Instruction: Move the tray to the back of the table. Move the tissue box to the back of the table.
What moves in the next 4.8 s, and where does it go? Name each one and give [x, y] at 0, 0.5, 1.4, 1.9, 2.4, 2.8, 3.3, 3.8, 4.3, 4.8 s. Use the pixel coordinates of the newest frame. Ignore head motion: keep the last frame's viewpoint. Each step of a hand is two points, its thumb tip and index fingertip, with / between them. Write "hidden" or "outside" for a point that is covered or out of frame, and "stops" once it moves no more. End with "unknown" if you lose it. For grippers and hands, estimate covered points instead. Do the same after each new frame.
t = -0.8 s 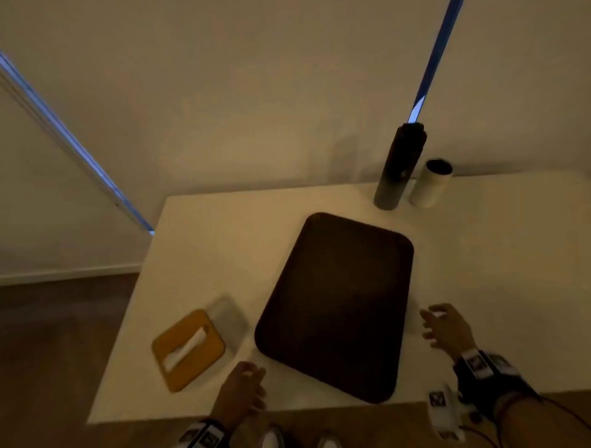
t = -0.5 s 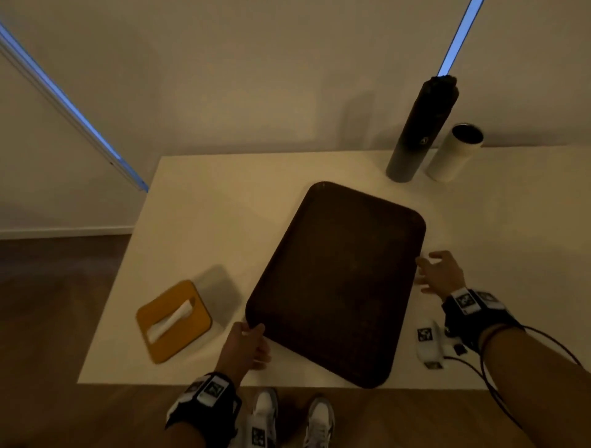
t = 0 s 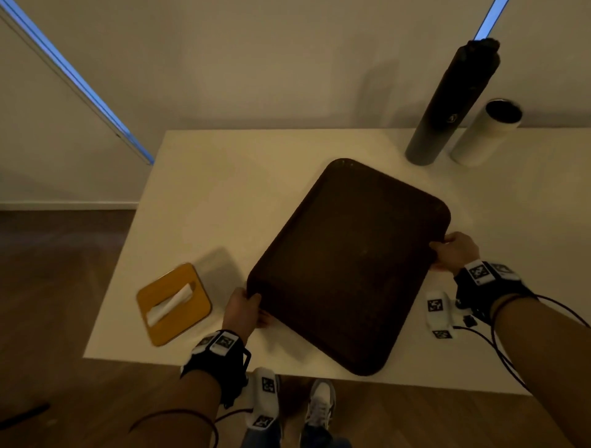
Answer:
dark brown tray: [353, 260] [336, 218] [319, 183] [318, 178] [317, 177] [318, 177] [320, 171] stops
orange-lidded tissue box: [174, 304] [174, 304] [174, 304] [174, 304] [174, 304] [174, 304] [174, 304] [194, 295] [192, 266] [190, 190]
left hand: [258, 293]/[258, 295] [261, 262]/[252, 244] [233, 190]/[239, 172] [231, 181]/[239, 161] [231, 179]/[238, 159] [230, 178]/[233, 160] [190, 205]/[185, 202] [145, 285]/[154, 293] [136, 259]/[149, 266] [136, 177]/[149, 189]
right hand: [429, 247]/[435, 248] [400, 245]/[401, 246] [400, 221]/[407, 216] [395, 219]/[403, 214] [393, 219]/[401, 212] [393, 216]/[405, 218] [309, 217]/[313, 223] [202, 300]/[215, 296] [188, 265]/[194, 267] [187, 178]/[194, 183]

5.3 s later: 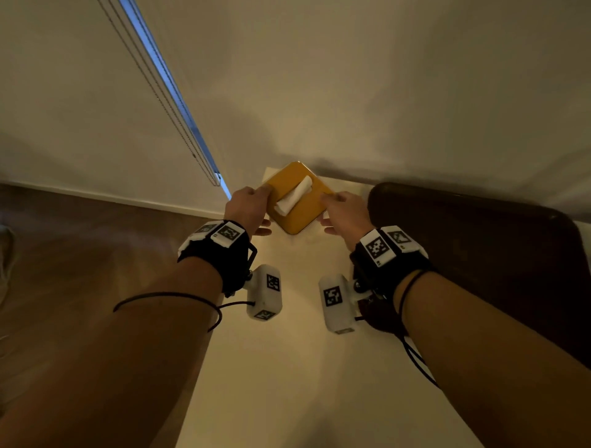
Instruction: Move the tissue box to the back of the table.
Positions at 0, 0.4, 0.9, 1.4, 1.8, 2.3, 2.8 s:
orange-lidded tissue box: [296, 198] [299, 190] [297, 187] [301, 184] [301, 183] [300, 178] [294, 176]
left hand: [269, 185]/[268, 197] [273, 173]/[271, 187] [287, 200]/[266, 201] [280, 193]/[271, 189] [271, 178]/[273, 172] [270, 167]/[275, 164] [264, 163]/[269, 161]
right hand: [321, 193]/[321, 197] [322, 180]/[322, 187] [322, 178]/[319, 173] [323, 182]/[323, 179] [319, 186]/[324, 185] [314, 184]/[323, 180] [309, 180]/[319, 173]

